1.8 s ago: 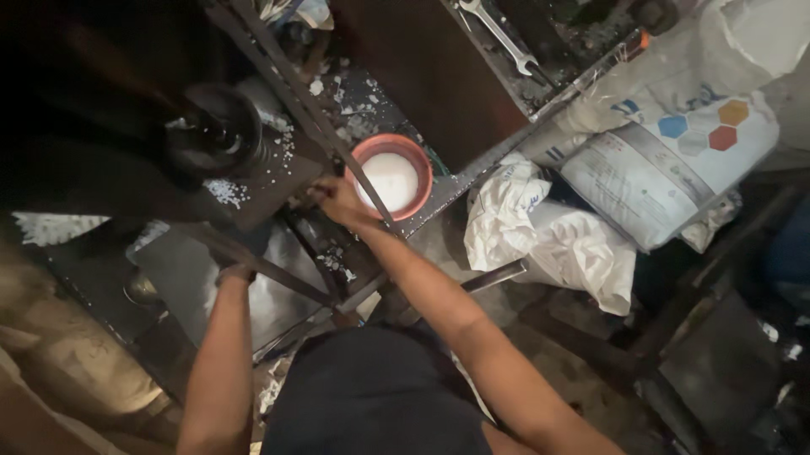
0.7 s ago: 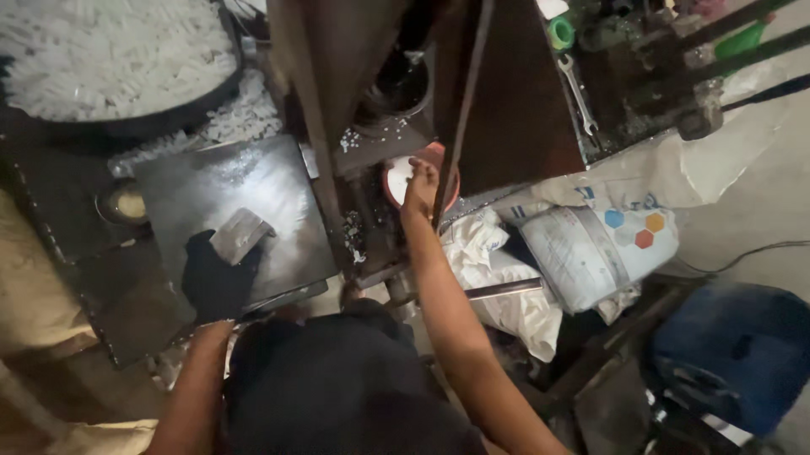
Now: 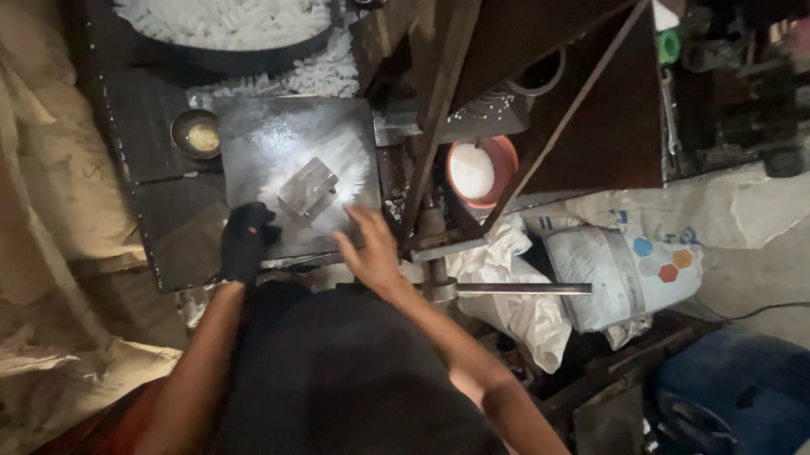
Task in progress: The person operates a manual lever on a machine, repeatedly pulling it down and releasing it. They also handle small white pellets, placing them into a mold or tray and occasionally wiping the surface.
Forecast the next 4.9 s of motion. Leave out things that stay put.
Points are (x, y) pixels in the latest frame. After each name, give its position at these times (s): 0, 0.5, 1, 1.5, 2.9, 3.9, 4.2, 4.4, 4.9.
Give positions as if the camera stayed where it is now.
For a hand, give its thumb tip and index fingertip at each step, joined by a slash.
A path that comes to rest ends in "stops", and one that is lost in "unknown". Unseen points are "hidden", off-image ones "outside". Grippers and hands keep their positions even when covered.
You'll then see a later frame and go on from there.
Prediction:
large steel mold block: (305, 186) (305, 186) (305, 186) (305, 186) (348, 187) (305, 182) (294, 181) (284, 180) (280, 183)
small steel mold insert: (323, 203) (326, 207) (361, 166) hidden (363, 190) (328, 190) (319, 190) (297, 190) (292, 194)
left hand: (258, 212)/(264, 209) (285, 252)/(284, 229) (364, 179)/(352, 164) (391, 145)/(383, 135) (354, 224)/(341, 152) (348, 217)/(354, 170) (310, 210)/(303, 146) (289, 159)/(282, 140) (277, 168)/(273, 163)
right hand: (339, 233)/(356, 204) (305, 229)/(342, 175) (426, 219)/(426, 213) (456, 207)/(459, 203) (450, 198)/(455, 199) (448, 203)/(451, 201) (430, 213)/(432, 207) (358, 228)/(356, 223) (310, 201)/(306, 204)

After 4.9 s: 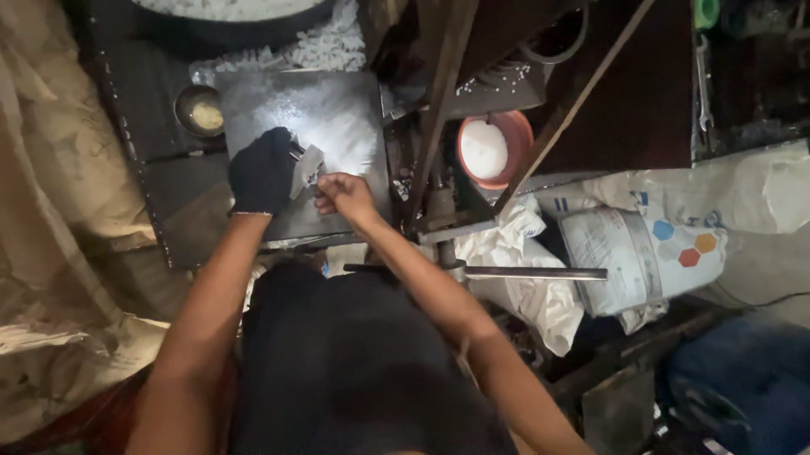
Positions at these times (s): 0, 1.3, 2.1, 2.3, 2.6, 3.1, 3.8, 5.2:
large steel mold block: (294, 161) (279, 163) (302, 171) (302, 171) (302, 171) (302, 171) (333, 136) (415, 108)
small steel mold insert: (306, 172) (299, 171) (347, 156) (358, 153) (375, 148) (338, 183) (351, 146) hidden
left hand: (290, 145)/(286, 140) (304, 180)/(283, 163) (392, 137)/(383, 110) (392, 129)/(385, 117) (376, 164)/(366, 149) (286, 187)/(274, 169) (341, 168)/(319, 127) (360, 158)/(363, 155)
right hand: (323, 181)/(318, 184) (314, 144)/(294, 133) (463, 186)/(467, 190) (461, 186)/(464, 189) (437, 204)/(439, 201) (328, 188)/(349, 159) (449, 187)/(451, 182) (478, 228)/(483, 224)

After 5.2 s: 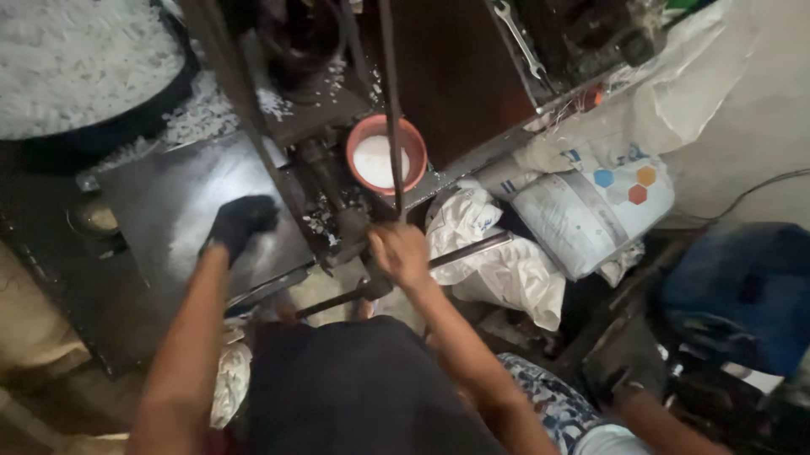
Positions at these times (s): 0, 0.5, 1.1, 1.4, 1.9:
steel vise handle bar: (376, 286) (379, 289) (394, 281) (390, 282) (407, 272)
left hand: (264, 207)/(269, 203) (284, 307)/(292, 295) (288, 345)/(284, 349) (307, 303)/(307, 295) (330, 212)/(333, 210)
right hand: (376, 235)/(379, 230) (386, 271)/(387, 265) (510, 189)/(495, 202) (500, 189)/(490, 212) (613, 109)/(612, 104)

